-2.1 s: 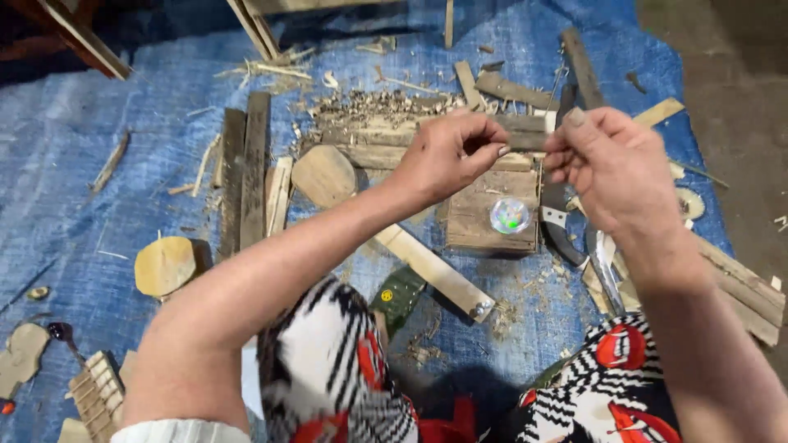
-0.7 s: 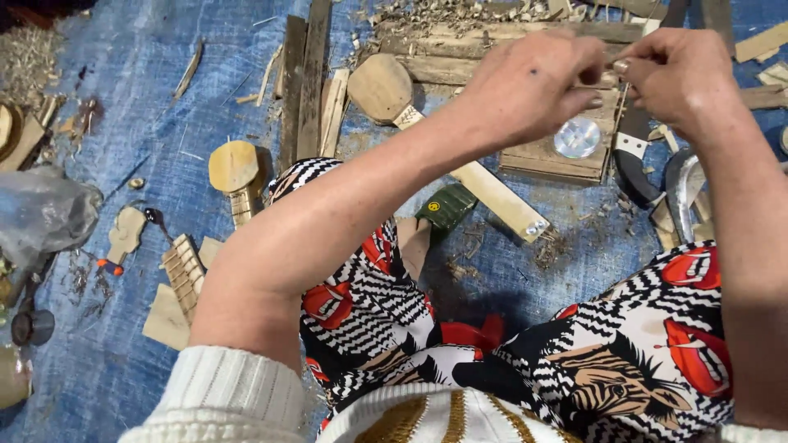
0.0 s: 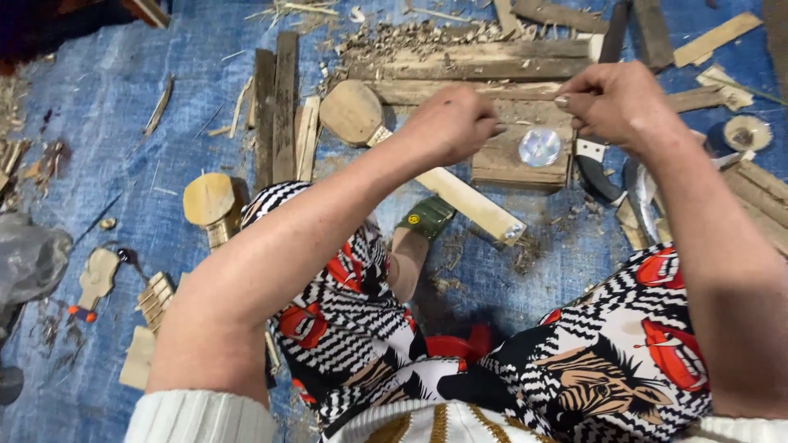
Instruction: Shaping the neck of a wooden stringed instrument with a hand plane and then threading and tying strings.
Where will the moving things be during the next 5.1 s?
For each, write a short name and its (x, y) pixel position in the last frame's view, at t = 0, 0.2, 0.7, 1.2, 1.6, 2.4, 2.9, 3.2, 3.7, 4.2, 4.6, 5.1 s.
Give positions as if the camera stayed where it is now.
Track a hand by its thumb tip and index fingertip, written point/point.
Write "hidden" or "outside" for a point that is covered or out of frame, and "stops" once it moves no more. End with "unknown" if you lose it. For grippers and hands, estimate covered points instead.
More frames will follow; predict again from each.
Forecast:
thin clear nylon string: (532, 113) (525, 101) (556, 84) (547, 85) (539, 68) (540, 82) (538, 85) (538, 89) (532, 86) (543, 84) (539, 97) (543, 87)
left hand: (496, 125)/(477, 148) (498, 107)/(494, 133) (536, 92)/(550, 82) (523, 102)/(539, 49) (515, 55)/(519, 42) (525, 80)/(534, 78) (525, 82)/(536, 73) (524, 90)/(536, 78) (517, 72)/(530, 75) (523, 90)/(531, 94) (527, 105)/(531, 108) (524, 101)/(529, 108)
right hand: (563, 105)/(563, 103) (554, 101)/(551, 98) (571, 85)/(559, 90) (565, 88)/(553, 90) (559, 87)/(546, 83) (547, 103)/(545, 89) (544, 108)/(541, 93) (546, 105)/(540, 92) (548, 109)/(542, 97) (566, 94)/(549, 93) (547, 104)/(545, 102) (567, 80)/(547, 84)

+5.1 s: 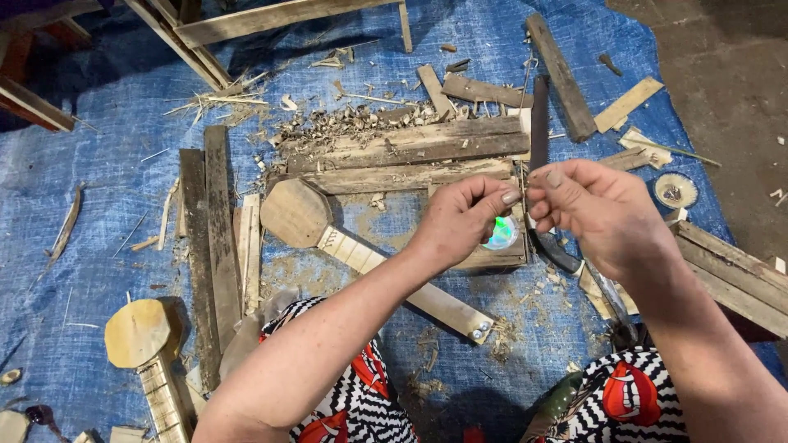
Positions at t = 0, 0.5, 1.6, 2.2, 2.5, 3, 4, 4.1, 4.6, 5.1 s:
thin clear nylon string: (527, 186) (532, 184) (517, 175) (504, 185) (507, 188) (524, 193) (534, 220) (534, 225) (532, 230) (533, 217)
left hand: (510, 199)/(515, 203) (513, 201)/(515, 206) (494, 180)/(500, 181) (492, 174)/(497, 174) (497, 179)/(500, 176) (505, 192)/(520, 199) (523, 231)/(520, 243) (523, 240)/(522, 249) (520, 245)/(504, 254) (525, 227)/(520, 234)
right hand: (552, 181)/(530, 183) (555, 182)/(549, 189) (529, 205)/(518, 178) (501, 206)/(502, 186) (511, 203)/(510, 193) (550, 203)/(536, 197) (555, 212)/(542, 208) (552, 226)/(542, 221) (549, 230)/(538, 224) (547, 223)/(536, 217)

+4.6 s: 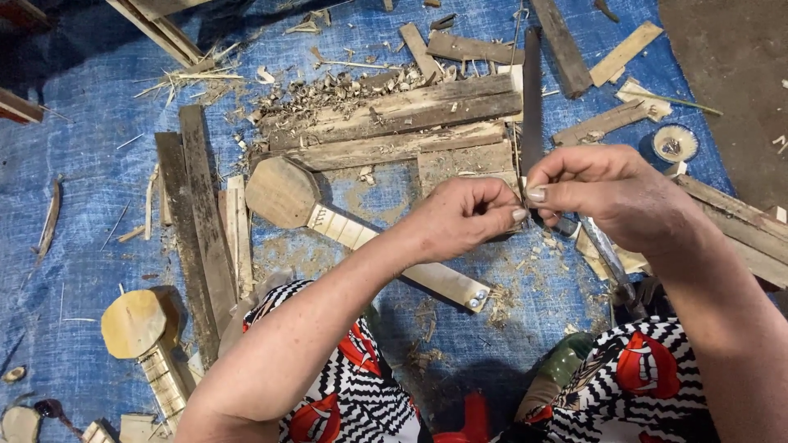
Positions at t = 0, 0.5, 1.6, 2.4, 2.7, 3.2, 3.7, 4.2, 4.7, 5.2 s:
thin clear nylon string: (526, 203) (526, 190) (524, 185) (525, 198) (517, 190) (512, 182) (512, 181) (524, 195) stops
left hand: (513, 220)/(496, 230) (517, 201)/(513, 209) (510, 202)/(516, 199) (515, 219)/(514, 220) (512, 195)/(519, 199) (499, 193)/(515, 186) (500, 194)/(513, 182) (512, 215)/(521, 202) (508, 213)/(516, 200) (506, 215)/(516, 200)
right hand: (544, 203)/(532, 196) (540, 195)/(529, 190) (540, 186)/(523, 180) (539, 197)/(528, 187) (530, 199)/(524, 188) (523, 204)/(526, 189) (546, 206)/(520, 174) (536, 210)/(530, 184) (545, 206)/(542, 191) (541, 203)/(537, 193)

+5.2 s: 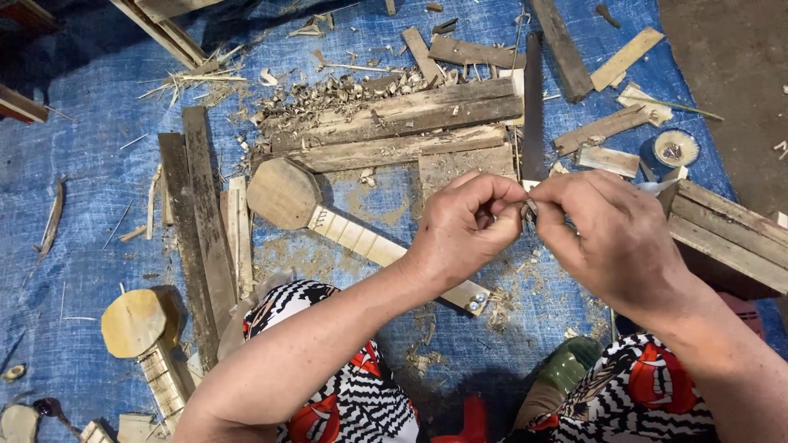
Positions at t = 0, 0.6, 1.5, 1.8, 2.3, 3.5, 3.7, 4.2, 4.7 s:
thin clear nylon string: (529, 201) (541, 191) (535, 199) (533, 196) (539, 189) (537, 204) (541, 203) (544, 212) (530, 204)
left hand: (510, 216)/(520, 202) (520, 198)/(538, 195) (517, 213)/(529, 202) (521, 212)/(528, 203) (516, 198)/(522, 197) (507, 212)/(513, 208) (508, 209)/(512, 203) (521, 203)/(520, 203) (530, 236)/(541, 165)
right hand: (546, 205)/(542, 195) (562, 201)/(559, 191) (554, 210)/(552, 198) (552, 207)/(556, 187) (563, 200)/(564, 184) (569, 216)/(554, 207) (580, 218)/(563, 213) (565, 224)/(552, 220) (541, 214)/(533, 200)

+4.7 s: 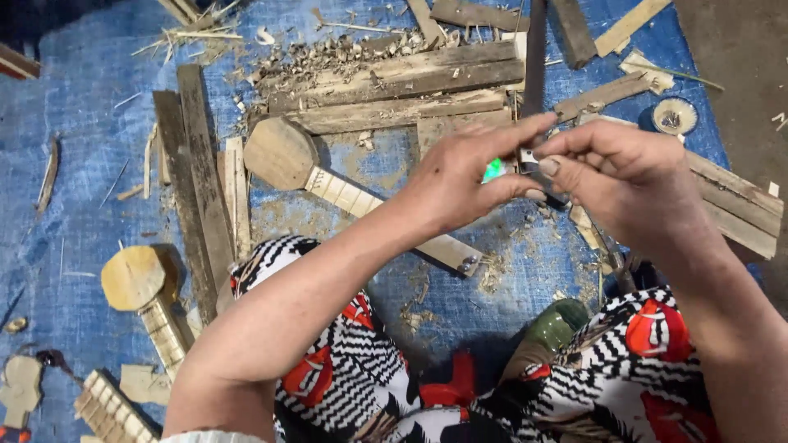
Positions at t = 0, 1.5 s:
thin clear nylon string: (537, 160) (345, 218)
left hand: (534, 194)/(551, 118) (341, 215)/(342, 219)
right hand: (547, 171)/(540, 156) (350, 220)/(349, 215)

